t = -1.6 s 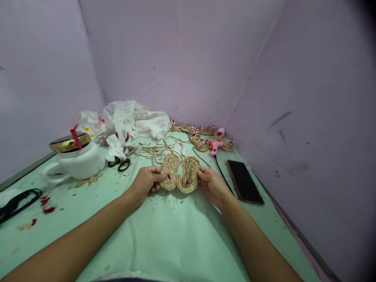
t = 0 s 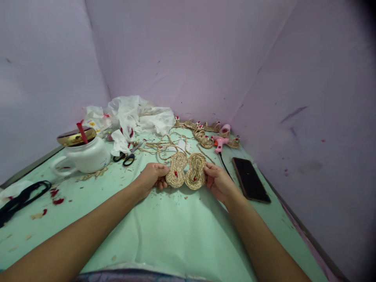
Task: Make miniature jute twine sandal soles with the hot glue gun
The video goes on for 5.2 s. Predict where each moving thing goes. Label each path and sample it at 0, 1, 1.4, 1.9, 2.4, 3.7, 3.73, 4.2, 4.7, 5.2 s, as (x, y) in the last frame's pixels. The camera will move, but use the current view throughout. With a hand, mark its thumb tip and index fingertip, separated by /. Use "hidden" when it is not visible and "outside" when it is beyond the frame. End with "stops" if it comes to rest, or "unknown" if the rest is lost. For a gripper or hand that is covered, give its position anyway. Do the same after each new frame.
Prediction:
right hand: (201, 168)/(199, 165) (200, 168)/(200, 166) (200, 168)/(199, 166) (200, 168)/(200, 165) (202, 166)/(201, 166) (195, 175)/(197, 166) (195, 174)/(197, 166) (196, 178)/(196, 165) stops

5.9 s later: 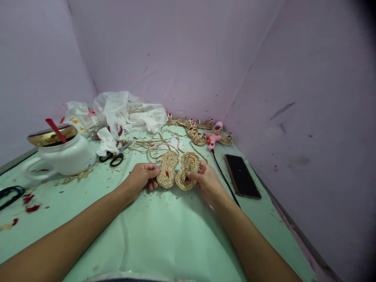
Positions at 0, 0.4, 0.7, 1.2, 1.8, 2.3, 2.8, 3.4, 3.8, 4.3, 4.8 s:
right hand: (186, 174)/(190, 162) (187, 175)/(191, 163) (188, 174)/(192, 163) (190, 174)/(192, 163) (190, 174)/(192, 163) (189, 174)/(192, 163) (190, 171)/(192, 161) (196, 178)/(191, 162) (195, 178)/(191, 164) stops

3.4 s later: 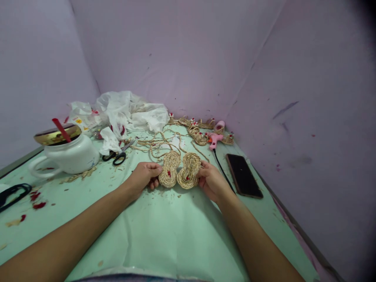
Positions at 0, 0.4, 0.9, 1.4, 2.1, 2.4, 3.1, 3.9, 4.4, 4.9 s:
left hand: (166, 170)/(164, 175) (166, 170)/(163, 175) (166, 171)/(164, 173) (164, 171)/(160, 168) (162, 169)/(159, 169) (161, 168)/(159, 169) (165, 171)/(161, 167) stops
right hand: (197, 177)/(193, 161) (196, 177)/(193, 163) (196, 178)/(191, 162) (194, 179)/(191, 163) (194, 179)/(190, 164) (193, 179)/(190, 164) stops

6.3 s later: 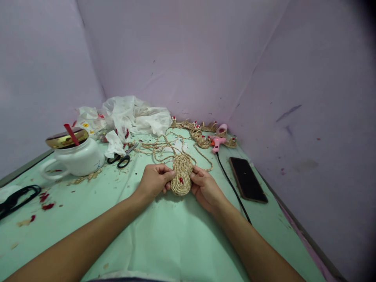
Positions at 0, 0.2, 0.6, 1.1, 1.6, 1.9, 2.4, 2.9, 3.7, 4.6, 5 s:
coiled jute sandal sole: (182, 175) (182, 175) (185, 173) (183, 171) (180, 167) (181, 168) (182, 170) (181, 183) (179, 181) (181, 181) hidden
left hand: (177, 172)/(174, 177) (177, 172)/(173, 178) (180, 170)/(177, 177) (184, 177)/(181, 177) (180, 172)/(178, 173) (180, 170)/(179, 175) (182, 175)/(180, 176) (183, 185)/(179, 187) (181, 182)/(179, 185) (178, 186)/(174, 189) (178, 180)/(174, 182)

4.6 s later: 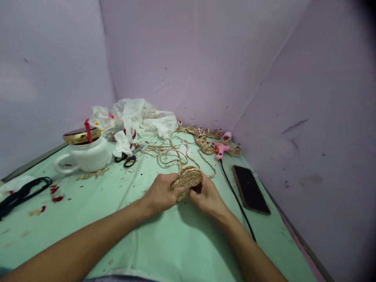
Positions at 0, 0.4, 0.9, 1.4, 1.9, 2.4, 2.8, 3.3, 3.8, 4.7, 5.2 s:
coiled jute sandal sole: (187, 180) (183, 178) (185, 181) (186, 182) (183, 181) (184, 203) (182, 177) (183, 190) (185, 189) hidden hidden
left hand: (183, 190)/(179, 192) (184, 183)/(179, 185) (184, 188)/(179, 189) (187, 189)/(181, 191) (182, 187)/(178, 189) (171, 206)/(167, 207) (186, 182)/(182, 187) (181, 177)/(176, 192) (186, 199)/(185, 196) (187, 189)/(183, 201) (190, 190)/(184, 202)

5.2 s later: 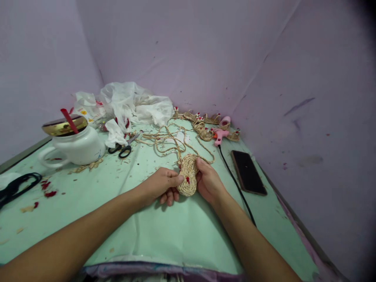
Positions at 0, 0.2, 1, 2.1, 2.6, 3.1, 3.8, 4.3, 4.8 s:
coiled jute sandal sole: (188, 175) (189, 178) (188, 180) (186, 179) (175, 168) (183, 179) (188, 172) (188, 170) (189, 173)
coiled jute sandal sole: hidden hidden hidden hidden (185, 181) (185, 177) (184, 171) (185, 168) (183, 172)
left hand: (189, 178)/(183, 190) (191, 183)/(181, 193) (183, 185)/(178, 192) (183, 181)/(179, 182) (172, 166)/(167, 169) (180, 176)/(175, 177) (182, 182)/(177, 188) (181, 181)/(179, 183) (180, 173)/(182, 180)
right hand: (195, 157)/(191, 158) (194, 158)/(191, 157) (192, 160)/(189, 161) (192, 160)/(189, 160) (195, 157)/(188, 160) (184, 169)/(187, 163) (189, 167)/(188, 162) (190, 165)/(190, 158) (186, 165)/(191, 162)

